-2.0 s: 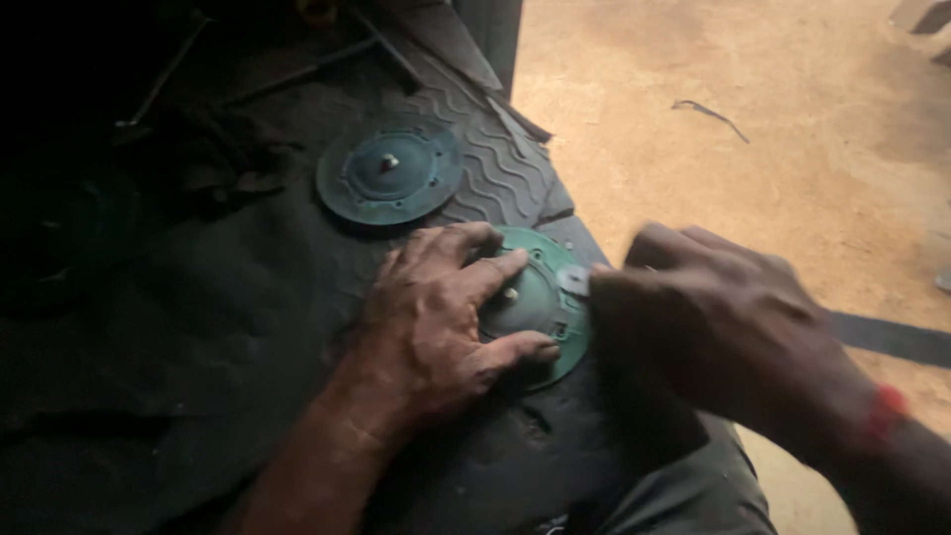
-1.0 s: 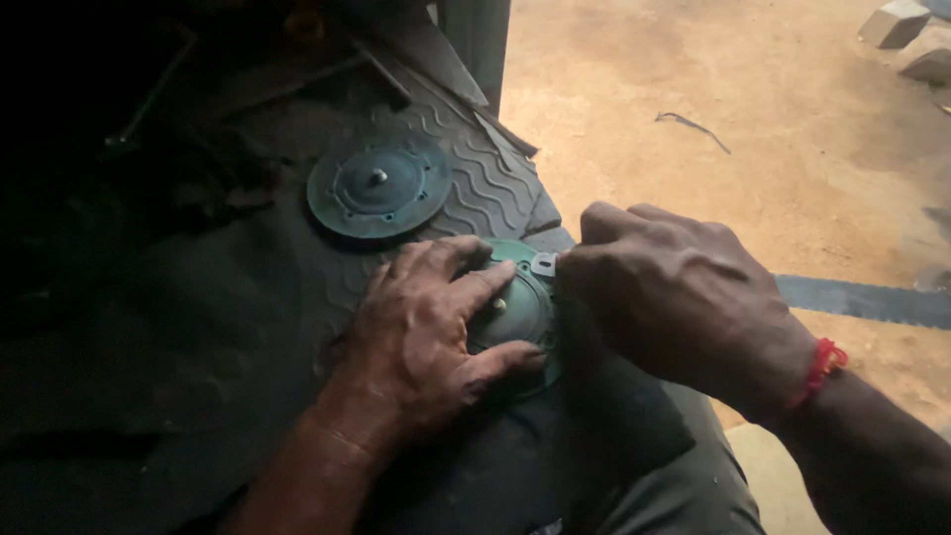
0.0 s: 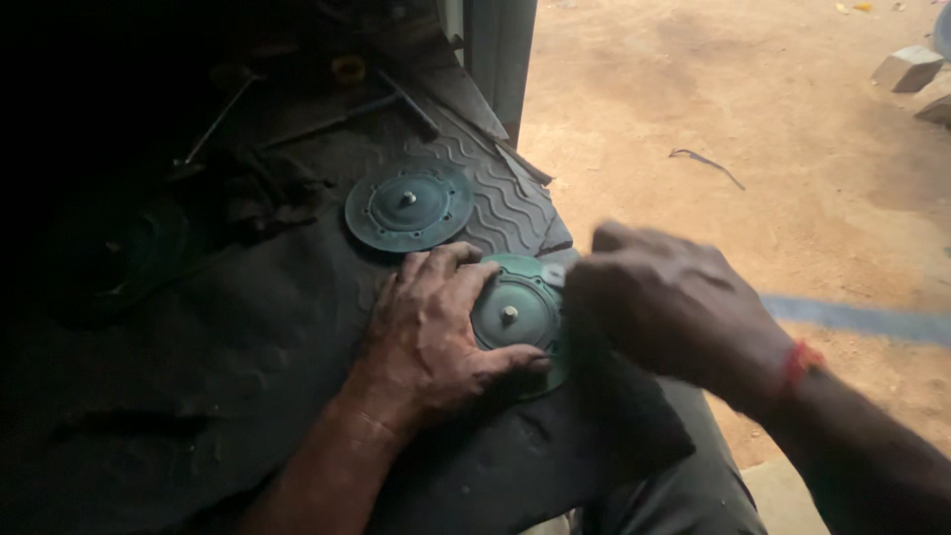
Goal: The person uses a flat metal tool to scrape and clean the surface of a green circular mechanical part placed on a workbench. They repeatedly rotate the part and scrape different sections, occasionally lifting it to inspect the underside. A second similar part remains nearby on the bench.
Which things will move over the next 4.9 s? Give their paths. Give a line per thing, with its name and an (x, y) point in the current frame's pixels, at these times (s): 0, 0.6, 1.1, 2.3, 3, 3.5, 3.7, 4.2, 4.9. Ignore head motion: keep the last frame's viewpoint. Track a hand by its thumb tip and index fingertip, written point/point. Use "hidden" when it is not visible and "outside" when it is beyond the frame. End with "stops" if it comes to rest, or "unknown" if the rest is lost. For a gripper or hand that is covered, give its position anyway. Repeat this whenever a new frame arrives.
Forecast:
green circular plate with center stud: (510, 318) (510, 327) (501, 333) hidden (543, 324) (475, 303) (476, 300) (486, 295) (482, 304)
flat metal hacksaw blade: (779, 308) (640, 253) (571, 243) (687, 272) (723, 303) (670, 262) (669, 263) (662, 278) (771, 365)
left hand: (537, 359)/(489, 262) (527, 348)/(498, 213) (527, 351)/(490, 213) (569, 354)/(598, 297) (574, 404)/(534, 340) (439, 243)/(421, 210) (427, 257)/(413, 226) (443, 270)/(407, 228) (432, 265)/(421, 222)
right hand: (592, 296)/(581, 301) (599, 277)/(605, 275) (548, 258)/(550, 272) (631, 274)/(628, 272) (683, 261)/(661, 259) (676, 274)/(665, 254) (677, 275)/(670, 251) (664, 293)/(659, 271) (572, 369)/(551, 332)

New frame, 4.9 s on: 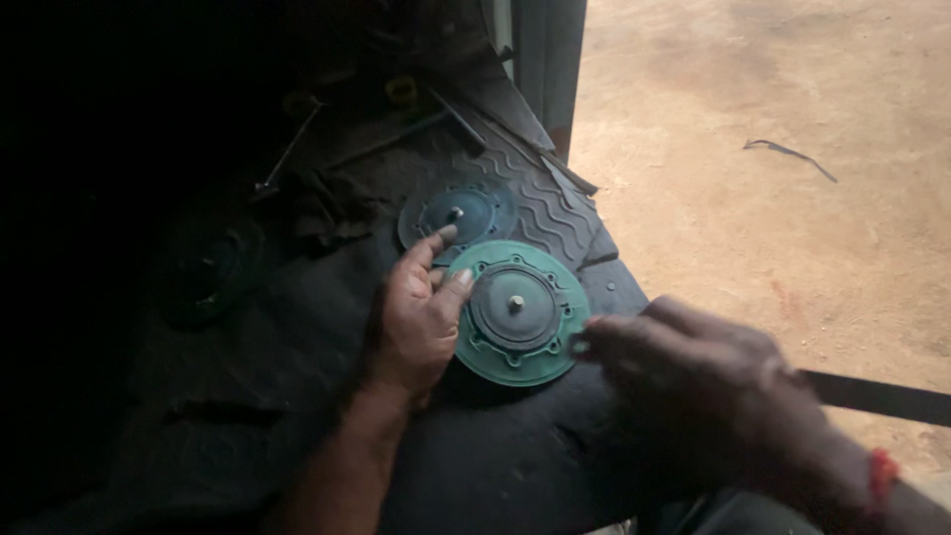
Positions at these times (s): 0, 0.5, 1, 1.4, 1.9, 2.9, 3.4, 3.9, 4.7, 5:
green circular plate with center stud: (516, 309) (522, 303) (518, 302) (516, 309) (525, 297) (517, 293) (515, 293) (501, 264) (483, 266) (480, 268)
flat metal hacksaw blade: (817, 388) (594, 309) (633, 308) (571, 240) (649, 288) (579, 226) (570, 234) (577, 222) (665, 298) (666, 296)
left hand: (467, 271)/(460, 229) (469, 270)/(456, 222) (475, 270)/(454, 222) (458, 256)/(451, 216) (474, 279)/(445, 218) (460, 254)/(447, 208) (472, 263)/(441, 205) (448, 250)/(442, 225) (450, 233)/(452, 233) (420, 217)/(439, 253)
right hand: (599, 378)/(579, 340) (556, 316)/(559, 292) (552, 298)/(547, 283) (556, 253)/(556, 230) (576, 241)/(564, 236) (550, 225)/(570, 268) (550, 243)/(560, 261) (560, 232)/(571, 255) (552, 260)/(574, 261) (556, 261)/(577, 273)

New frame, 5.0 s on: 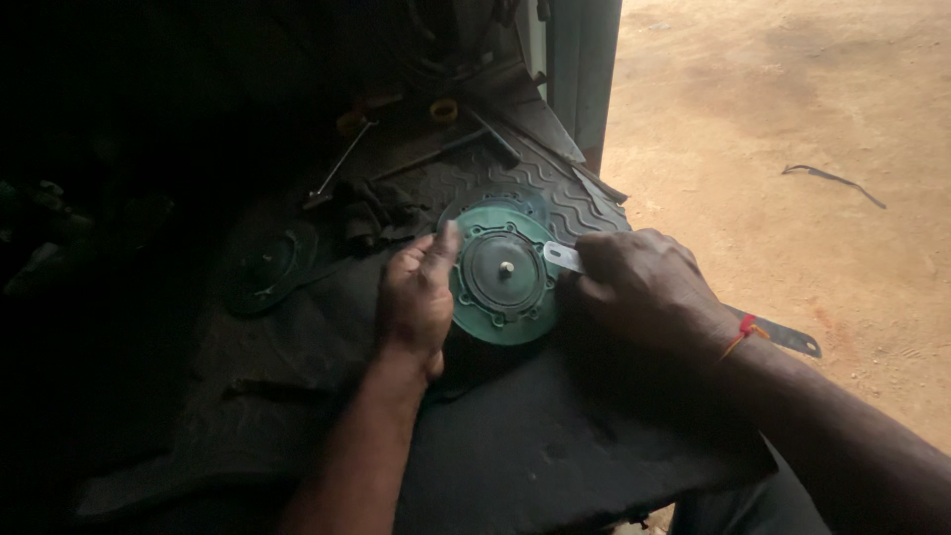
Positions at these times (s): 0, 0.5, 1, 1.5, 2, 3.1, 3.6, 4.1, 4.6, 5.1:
green circular plate with center stud: (505, 273) (527, 316) (514, 298) (518, 276) (512, 281) (527, 299) (530, 292) (530, 281) (526, 280) (525, 304)
flat metal hacksaw blade: (684, 300) (673, 298) (575, 250) (579, 246) (575, 253) (571, 232) (571, 233) (574, 223) (572, 233) (556, 248)
left hand: (450, 225)/(467, 259) (516, 260)/(520, 257) (478, 256)/(491, 265) (483, 275)/(501, 265) (480, 253)/(497, 261) (503, 264)/(505, 237) (495, 264)/(505, 238) (502, 278)/(500, 229) (492, 268)/(496, 232) (504, 266)/(507, 244)
right hand: (577, 267)/(597, 279) (566, 267)/(578, 273) (565, 255)/(558, 246) (577, 258)/(571, 238) (575, 269)/(571, 249) (564, 254)/(588, 254) (573, 249)/(567, 230) (575, 235)/(574, 219) (568, 244)/(570, 234) (562, 259)/(552, 231)

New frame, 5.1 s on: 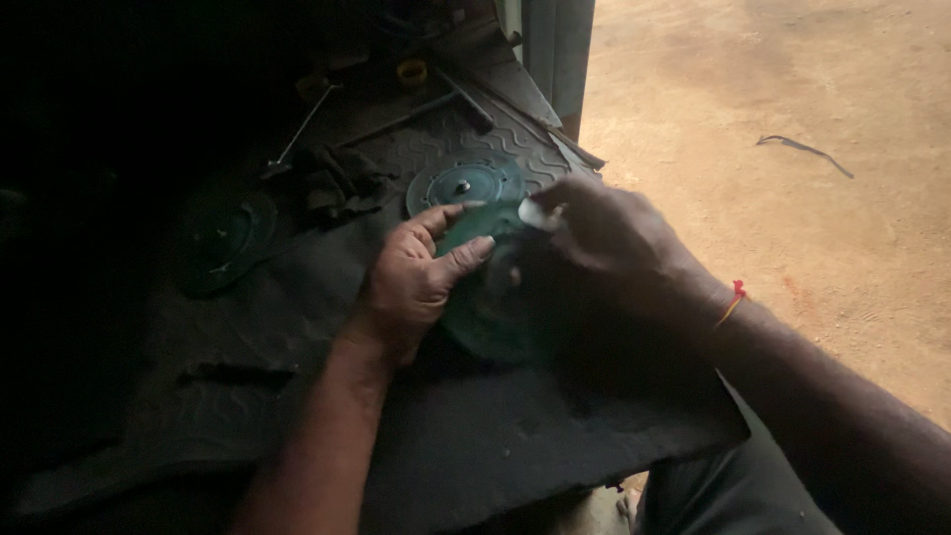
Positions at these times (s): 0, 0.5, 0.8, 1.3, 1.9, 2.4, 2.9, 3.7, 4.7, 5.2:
green circular plate with center stud: (511, 278) (514, 261) (503, 248) (523, 257) (507, 272) (523, 250) (500, 263) (508, 283) (502, 281) (500, 283)
flat metal hacksaw blade: (542, 218) (552, 210) (571, 193) (572, 186) (543, 217) (581, 185) (565, 208) (709, 231) (719, 239) (699, 228)
left hand: (487, 237)/(491, 214) (487, 232)/(494, 211) (463, 223)/(460, 195) (490, 253)/(482, 203) (482, 233)/(485, 207) (471, 228)/(475, 189) (459, 219)/(467, 204) (477, 243)/(479, 229) (466, 237)/(482, 226) (460, 230)/(481, 227)
right hand: (549, 230)/(538, 200) (559, 230)/(549, 191) (561, 203)/(576, 220) (547, 196)/(555, 198) (542, 232)/(535, 201) (565, 192)/(571, 202) (556, 229)/(579, 237) (559, 243)/(556, 229) (557, 255)/(550, 243) (533, 257)/(528, 241)

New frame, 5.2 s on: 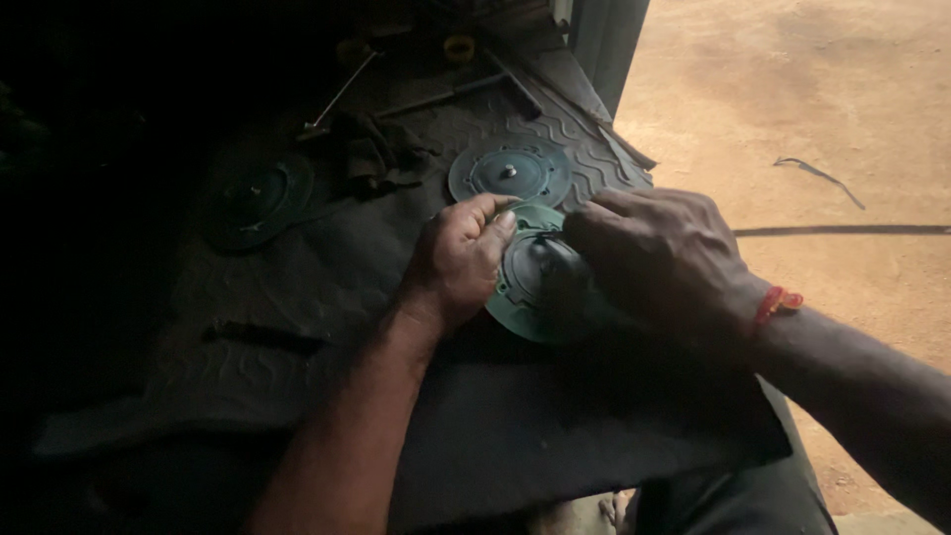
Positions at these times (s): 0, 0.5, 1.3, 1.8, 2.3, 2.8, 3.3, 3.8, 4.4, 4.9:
green circular plate with center stud: (539, 270) (548, 282) (546, 274) (543, 272) (530, 249) (525, 243) (516, 267) stops
flat metal hacksaw blade: (758, 232) (735, 137) (734, 114) (790, 213) (830, 272) (799, 251) (797, 250) (758, 223) (747, 214) (757, 234)
left hand: (507, 212)/(524, 212) (515, 209)/(539, 213) (509, 208)/(531, 216) (507, 209)/(527, 214) (508, 202)/(504, 184) (496, 231)/(485, 184) (499, 233)/(489, 187) (498, 223)/(505, 220) (501, 222)/(505, 215) (495, 219)/(495, 209)
right hand: (580, 247)/(577, 230) (561, 259)/(525, 245) (559, 244)/(531, 233) (602, 241)/(597, 233) (647, 258)/(642, 254) (612, 245)/(612, 235) (621, 245)/(617, 233) (578, 231)/(560, 213) (569, 226)/(551, 217) (568, 246)/(555, 237)

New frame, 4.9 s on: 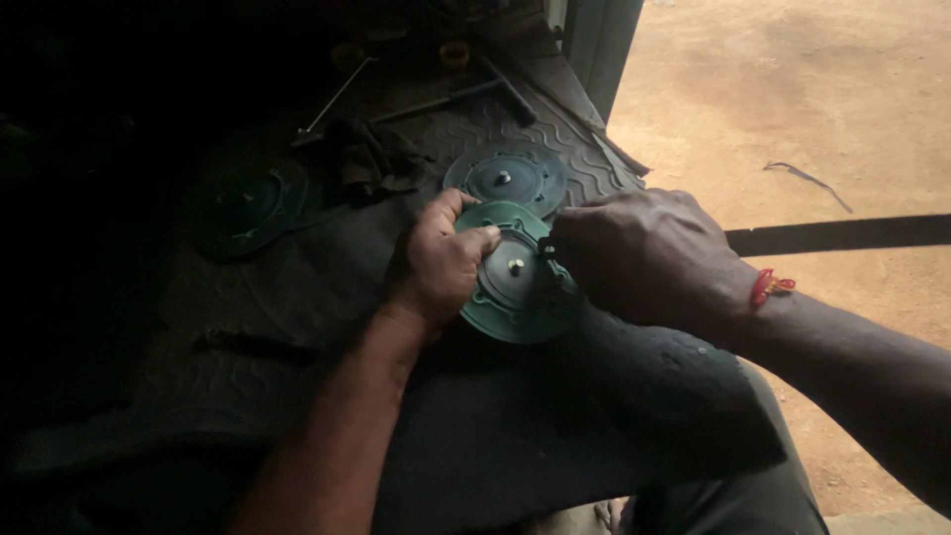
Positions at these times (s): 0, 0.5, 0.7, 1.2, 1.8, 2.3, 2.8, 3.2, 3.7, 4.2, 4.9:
green circular plate with center stud: (516, 269) (515, 259) (520, 232) (521, 270) (524, 262) (521, 258) (524, 246) (521, 260) (516, 260) (523, 246) (522, 250)
flat metal hacksaw blade: (758, 241) (772, 282) (789, 251) (776, 220) (702, 247) (700, 255) (707, 275) (701, 259) (692, 257) (707, 266) (693, 254)
left hand: (494, 223)/(494, 213) (492, 212)/(492, 204) (491, 212)/(483, 188) (496, 205)/(512, 210) (491, 208)/(504, 209) (493, 206)/(492, 214) (494, 212)/(493, 223) (493, 217)/(502, 206) (483, 203)/(502, 231) (491, 208)/(498, 221) (491, 192)/(519, 219)
right hand: (567, 251)/(554, 241) (583, 268)/(573, 259) (599, 221)/(600, 217) (596, 222)/(604, 223) (551, 262)/(550, 248) (551, 253)/(535, 238) (548, 252)/(557, 250) (543, 279)/(540, 258) (537, 287)/(526, 257) (545, 259)/(558, 253) (546, 285)/(535, 251)

